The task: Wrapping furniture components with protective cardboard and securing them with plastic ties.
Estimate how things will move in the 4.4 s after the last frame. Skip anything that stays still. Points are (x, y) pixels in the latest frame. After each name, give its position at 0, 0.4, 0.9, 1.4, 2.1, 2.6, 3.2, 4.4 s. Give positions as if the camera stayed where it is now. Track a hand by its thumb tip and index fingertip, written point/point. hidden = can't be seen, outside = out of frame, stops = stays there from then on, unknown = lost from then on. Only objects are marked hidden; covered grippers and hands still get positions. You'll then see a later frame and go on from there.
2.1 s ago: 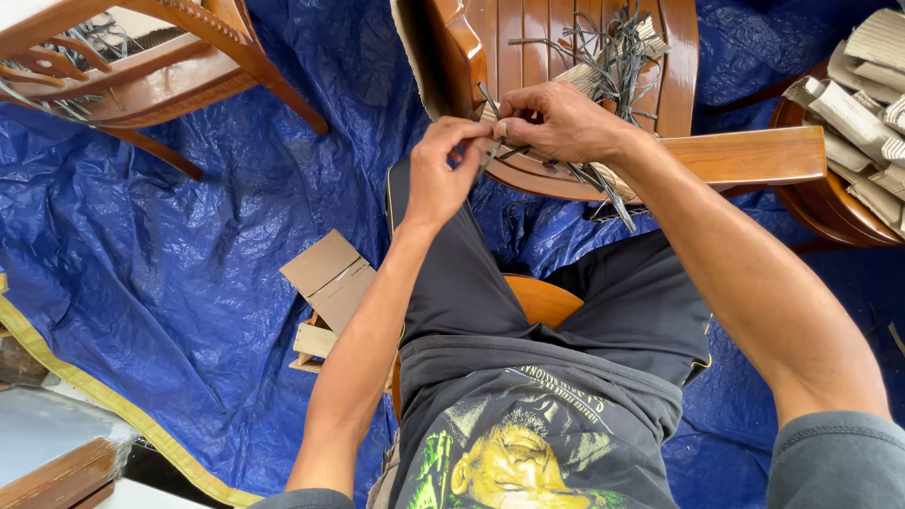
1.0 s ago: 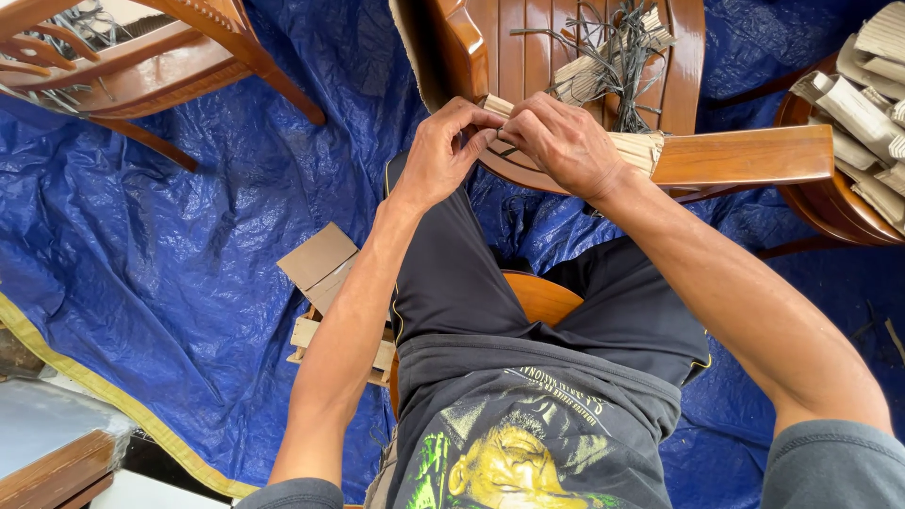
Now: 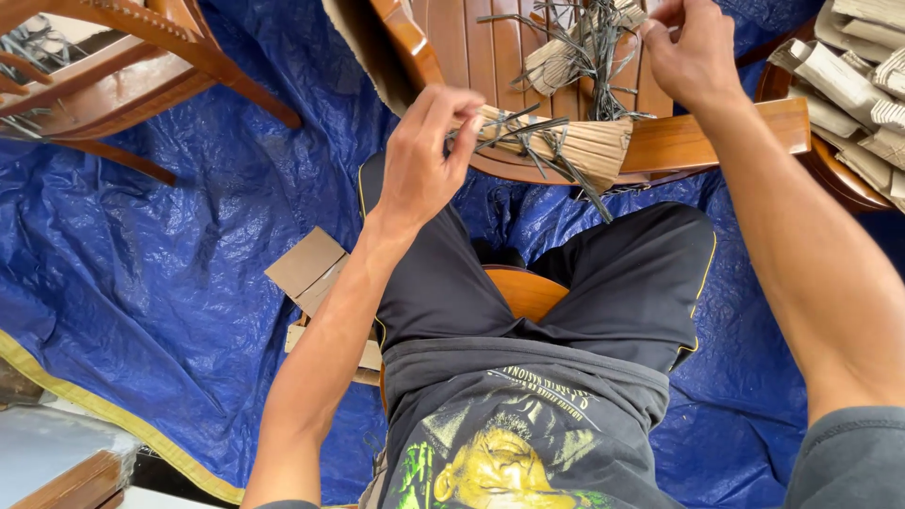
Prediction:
bundle of dark plastic ties: (600, 45) (600, 45) (591, 34) outside (624, 19) (613, 36) (606, 34) (629, 46)
single gray plastic tie: hidden hidden hidden hidden hidden (513, 44) (511, 26) (482, 76)
left hand: (477, 115)/(475, 104) (539, 31)/(528, 34) (529, 28)/(520, 35) (513, 66)/(507, 65) (545, 52)/(540, 22) (508, 16)/(508, 19) (500, 29)/(508, 8) outside
right hand: (649, 26)/(657, 20) (592, 100)/(594, 93) (563, 93)/(583, 96) (628, 46)/outside (620, 51)/(631, 12) (616, 56)/(622, 31) (611, 57)/(612, 25) outside

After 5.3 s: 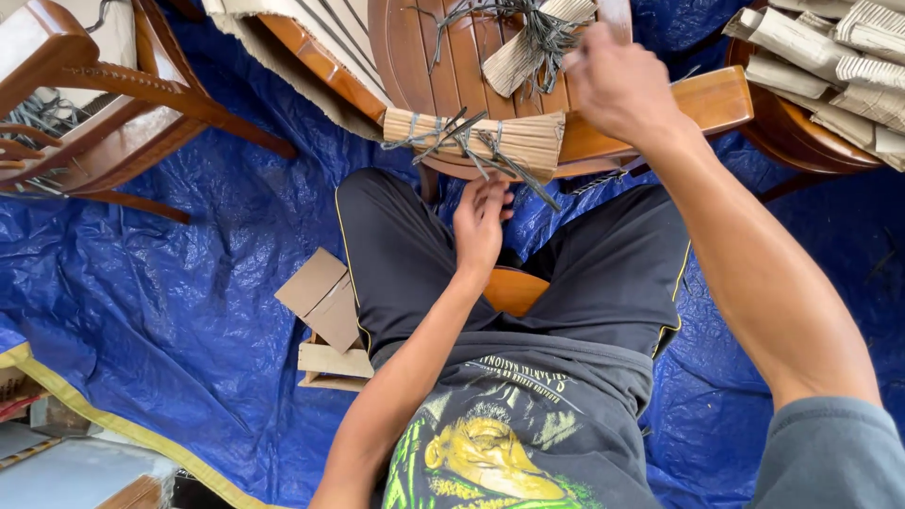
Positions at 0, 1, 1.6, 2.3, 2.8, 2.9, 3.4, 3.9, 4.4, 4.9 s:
single gray plastic tie: (498, 181) (521, 169) (523, 169) (563, 153) (555, 152) (554, 164) (545, 171) stops
left hand: (497, 187)/(501, 178) (547, 164)/(543, 169) (530, 175)/(536, 185) (554, 159)/(546, 160) (556, 164)/(553, 145) (551, 144)/(549, 127) (565, 159)/(552, 154) (549, 178)/(543, 186) (544, 185)/(538, 188) (552, 206)/(545, 194)
right hand: (573, 56)/(590, 48) (500, 104)/(535, 105) (534, 79)/(568, 81) (578, 137)/(566, 119) (564, 178)/(553, 173) (560, 179)/(552, 178) (544, 209)/(543, 203) (535, 219)/(534, 212) (545, 185)/(539, 164) (547, 170)/(543, 157)

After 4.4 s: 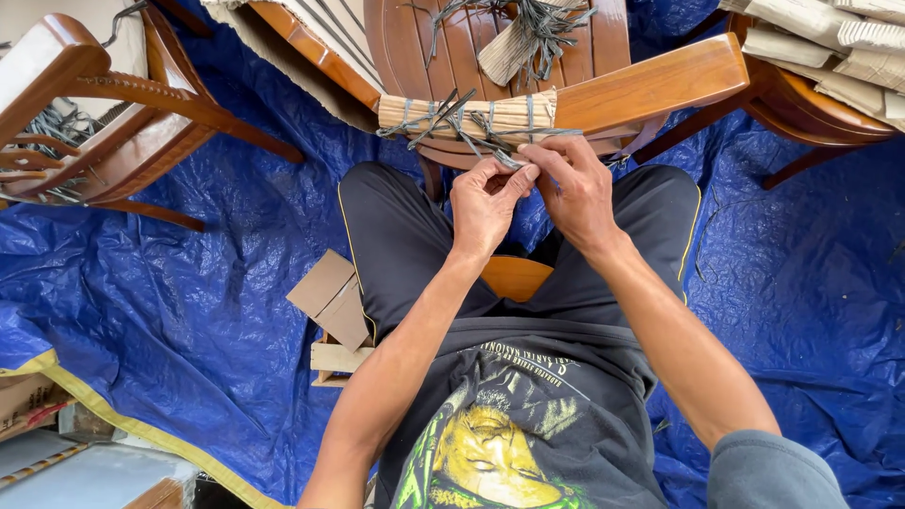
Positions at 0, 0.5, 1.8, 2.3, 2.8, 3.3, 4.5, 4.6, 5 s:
single gray plastic tie: (526, 150) (530, 151) (536, 150) (538, 145) (536, 143) (533, 142) (532, 140) (532, 140) (544, 143)
left hand: (533, 169)/(529, 175) (540, 185)/(533, 174) (524, 164)/(531, 139) (529, 164)/(520, 157) (525, 143)/(531, 165) (513, 167)/(513, 168) (517, 174)/(517, 184) (513, 162)/(517, 167) (538, 140)/(535, 126)
right hand: (534, 170)/(526, 148) (536, 156)/(530, 143) (538, 161)/(551, 162) (546, 174)/(542, 154) (543, 167)/(539, 154) (562, 100)/(563, 115) (525, 167)/(530, 155) stops

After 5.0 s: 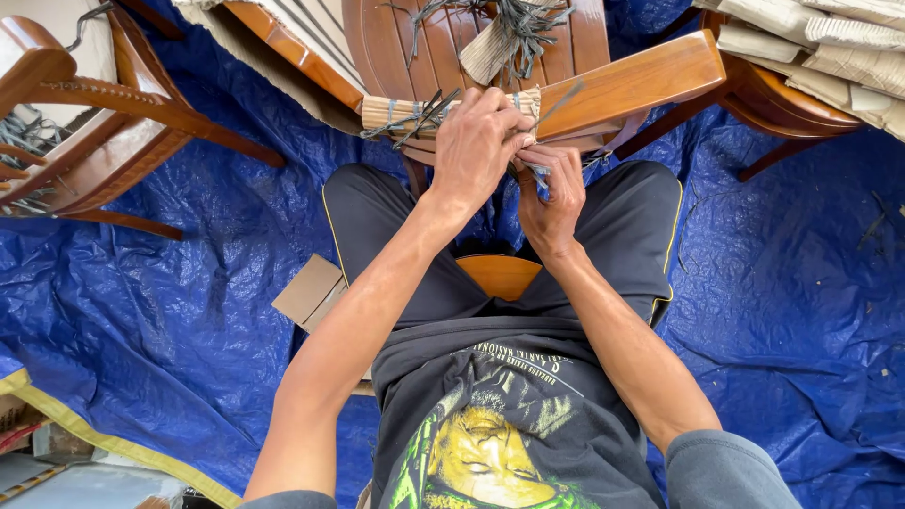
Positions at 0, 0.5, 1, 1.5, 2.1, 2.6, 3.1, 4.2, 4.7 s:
bundle of dark plastic ties: (518, 21) (518, 21) (518, 21) (518, 21) (518, 21) (518, 21) (518, 21) (520, 26) (503, 36)
single gray plastic tie: (534, 141) (539, 147) (538, 152) (537, 150) (537, 143) (528, 147) (527, 149) (541, 95) (541, 95)
left hand: (528, 139)/(525, 124) (521, 140)/(529, 122) (516, 145)/(525, 132) (527, 153)/(516, 139) (526, 149)/(521, 138) (517, 161)/(517, 146) (509, 145)/(506, 136) (524, 15)/(511, 19) (507, 17)/(493, 25)
right hand: (517, 162)/(523, 154) (531, 160)/(536, 155) (539, 156)/(541, 151) (545, 150)/(549, 152) (523, 158)/(523, 153) (524, 158)/(524, 158) (526, 162)/(522, 167) (617, 17)/(624, 31) (612, 20)/(619, 38)

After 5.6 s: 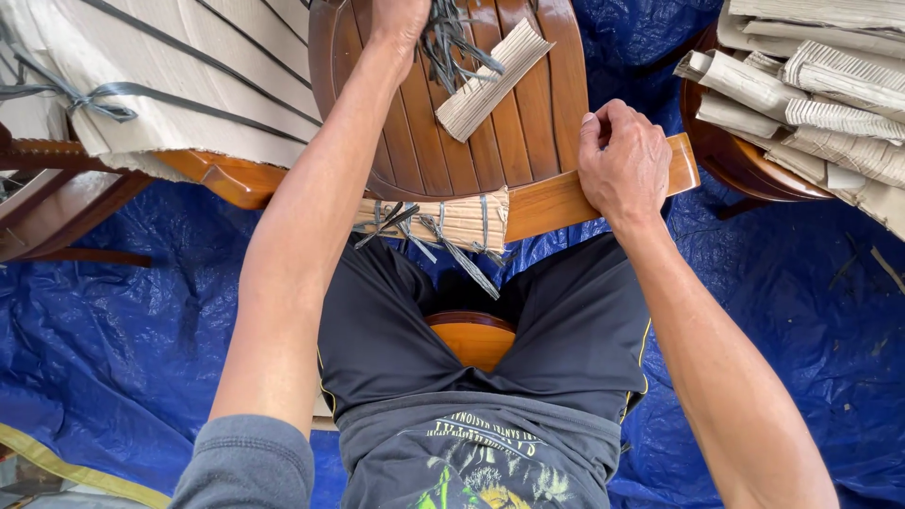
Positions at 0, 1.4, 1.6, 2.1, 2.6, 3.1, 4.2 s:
bundle of dark plastic ties: (445, 34) (492, 65) (498, 70) (501, 77) (500, 72) (501, 75) (506, 82)
left hand: outside (500, 74)/(487, 12) (509, 81)/(491, 23) (511, 83)/(502, 30) (498, 71)/(502, 45) (496, 66)/(504, 57) (500, 53)/(510, 73)
right hand: (591, 115)/(596, 132) (518, 79)/(530, 76) (500, 98)/(525, 81) (519, 89)/(526, 79) (522, 77)/(526, 69) (528, 79)/(535, 72) (529, 85)/(541, 85)

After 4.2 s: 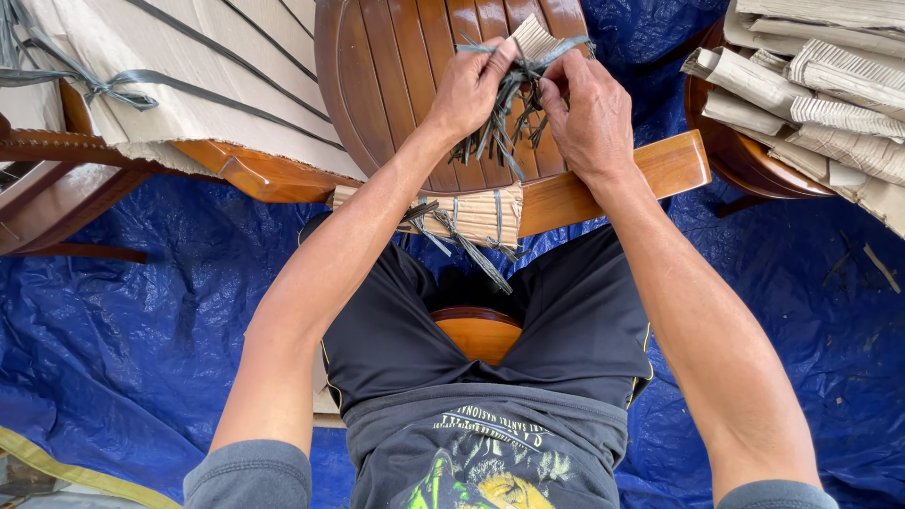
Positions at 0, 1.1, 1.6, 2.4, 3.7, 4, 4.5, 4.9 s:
bundle of dark plastic ties: (520, 76) (554, 54) (579, 49) (548, 53) (539, 61) (548, 63) (561, 62) (574, 66)
single gray plastic tie: hidden hidden hidden hidden (486, 33) (473, 52) (484, 42) (429, 39)
left hand: (513, 47)/(521, 67) (464, 10)/(480, 5) (486, 23)/(491, 29) (506, 32)/(503, 31) (483, 15)/(474, 19) (452, 1)/(439, 18) outside/(386, 6) (313, 4)/outside
right hand: (543, 80)/(555, 79) (570, 79)/(585, 51) (577, 60)/(588, 71) (559, 77)/(578, 75) (552, 82)/(564, 82) (558, 82)/(570, 83) (575, 84)/(585, 84) (585, 88)/(592, 89)

